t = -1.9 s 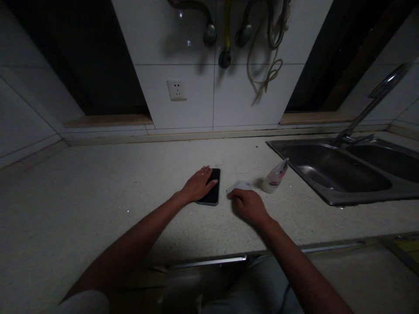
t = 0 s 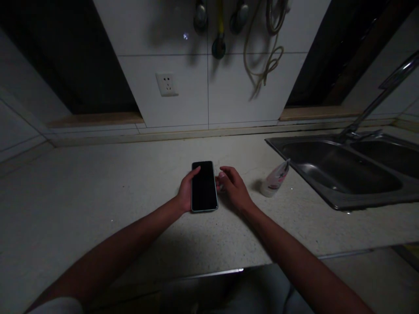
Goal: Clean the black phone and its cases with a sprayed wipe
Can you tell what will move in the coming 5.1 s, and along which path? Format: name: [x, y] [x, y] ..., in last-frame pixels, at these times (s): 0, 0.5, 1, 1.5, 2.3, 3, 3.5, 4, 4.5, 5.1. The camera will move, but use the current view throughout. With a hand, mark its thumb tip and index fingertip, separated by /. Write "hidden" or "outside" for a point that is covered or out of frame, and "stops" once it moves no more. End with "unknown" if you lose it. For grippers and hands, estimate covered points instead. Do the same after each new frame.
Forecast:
black smartphone: [204, 186] [205, 185] [204, 187] [204, 184] [208, 174] [210, 171] [212, 166] [208, 170] [206, 171] [211, 181]
light blue phone case: [204, 210] [208, 209] [206, 212] [208, 207] [218, 195] [216, 191] [220, 163] [215, 164] [207, 166] [207, 168]
left hand: [200, 167]/[214, 173] [201, 167]/[217, 171] [199, 167]/[218, 174] [193, 166]/[214, 169] [210, 161]/[211, 167] [205, 156]/[209, 161] [225, 179]/[207, 157] [220, 179]/[211, 166] [213, 182]/[211, 166] [206, 176]/[216, 169]
right hand: [221, 173]/[218, 170] [211, 186]/[215, 170] [208, 193]/[211, 171] [213, 182]/[214, 173] [223, 172]/[219, 179] [222, 175]/[217, 174] [223, 178]/[218, 173] [218, 186]/[211, 182] [214, 189]/[208, 177] [220, 186]/[212, 178]

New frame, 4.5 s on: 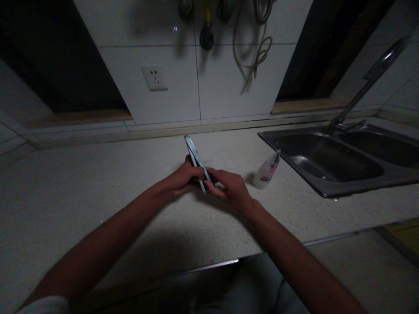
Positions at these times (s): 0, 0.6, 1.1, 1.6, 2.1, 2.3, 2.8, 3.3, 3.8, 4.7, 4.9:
black smartphone: [196, 165] [201, 175] [194, 167] [192, 163] [189, 169] [185, 170] [182, 172] [182, 171] [185, 170] [172, 180] [172, 180]
light blue phone case: [198, 160] [198, 162] [228, 155] [214, 167] [216, 166] [217, 164] [210, 178] [216, 182] [212, 175] [199, 177] [202, 176]
left hand: [205, 176]/[203, 161] [198, 170]/[207, 163] [203, 166]/[204, 169] [198, 174]/[194, 160] [195, 180]/[187, 160] [191, 180]/[180, 163] [191, 180]/[177, 165] [189, 178]/[178, 166] [190, 175]/[181, 165] [205, 174]/[211, 170] [207, 176]/[212, 171]
right hand: [206, 184]/[200, 172] [211, 180]/[204, 172] [247, 157]/[246, 172] [229, 164]/[228, 161] [224, 172]/[229, 159] [222, 172]/[228, 158] [220, 185]/[217, 167] [225, 178]/[220, 171] [220, 174]/[221, 163] [208, 186]/[207, 166] [210, 180]/[209, 167]

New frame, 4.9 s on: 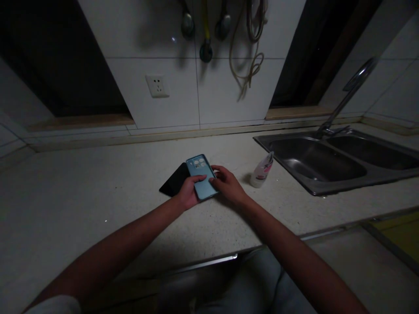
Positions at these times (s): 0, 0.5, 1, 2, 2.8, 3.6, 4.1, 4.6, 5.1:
light blue phone case: [202, 176] [202, 178] [203, 181] [207, 186] [207, 210] stops
white and pink cleaner tube: [262, 171] [262, 171] [262, 171] [255, 169] [238, 173] [236, 178] [234, 182] [233, 181] [238, 176]
left hand: [207, 176]/[211, 172] [210, 184]/[212, 174] [209, 184]/[216, 176] [213, 181]/[213, 175] [231, 188]/[227, 176] [233, 194]/[232, 176] [236, 200]/[231, 194] [231, 205]/[230, 194] [224, 187]/[224, 180]
right hand: [209, 180]/[208, 168] [214, 177]/[210, 172] [266, 171]/[267, 166] [241, 168]/[249, 165] [245, 167]/[238, 167] [244, 169]/[235, 171] [240, 172]/[234, 176] [238, 173]/[235, 177] [243, 169]/[238, 170]

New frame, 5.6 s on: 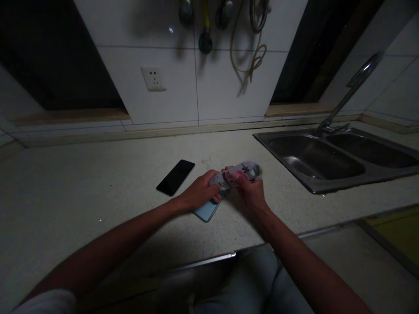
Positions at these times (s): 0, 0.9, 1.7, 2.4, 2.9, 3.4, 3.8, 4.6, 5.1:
light blue phone case: [208, 208] [208, 208] [208, 208] [208, 208] [212, 202] [211, 197] [214, 204] stops
white and pink cleaner tube: [234, 176] [230, 173] [243, 180] [239, 173] [239, 174] [241, 169] [245, 169] stops
white wipe: [218, 181] [218, 181] [218, 181] [218, 181] [218, 181] [218, 181] [218, 181] [211, 177] [208, 176]
left hand: [220, 188]/[224, 181] [223, 184]/[216, 170] [228, 193]/[232, 189] [214, 191]/[210, 187] [211, 189]/[210, 187] [213, 181]/[212, 183] [213, 187]/[215, 185] [211, 174]/[208, 178] [206, 176]/[202, 174]
right hand: [231, 173]/[231, 170] [241, 170]/[240, 166] unknown

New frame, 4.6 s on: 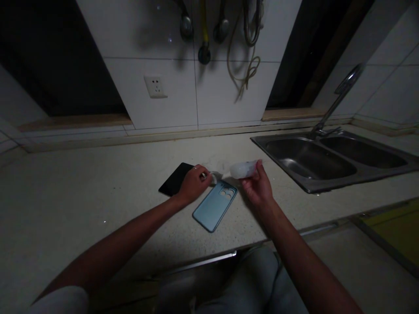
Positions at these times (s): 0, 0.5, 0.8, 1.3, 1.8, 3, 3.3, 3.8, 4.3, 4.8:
white and pink cleaner tube: [244, 170] [247, 170] [242, 168] [227, 152] [225, 158] [227, 162] [227, 160] [225, 163] [216, 172] [231, 162]
white wipe: [212, 177] [212, 176] [208, 176] [205, 176] [206, 177] [199, 179] [201, 180] [199, 180] [198, 182] [205, 185]
left hand: [212, 176]/[209, 179] [207, 177]/[203, 176] [203, 175]/[203, 171] [203, 174]/[208, 167] [205, 176]/[211, 167] [203, 169]/[206, 173] [204, 169]/[208, 175] [207, 170]/[206, 174] [207, 174]/[206, 175] [215, 175]/[215, 179]
right hand: [258, 159]/[255, 162] [260, 160]/[256, 163] [253, 159]/[251, 162] [224, 152]/[240, 141] [220, 156]/[232, 149] [235, 149]/[237, 152] [221, 156]/[235, 152] [213, 167]/[230, 155] [204, 181]/[217, 167] [218, 163]/[234, 153]

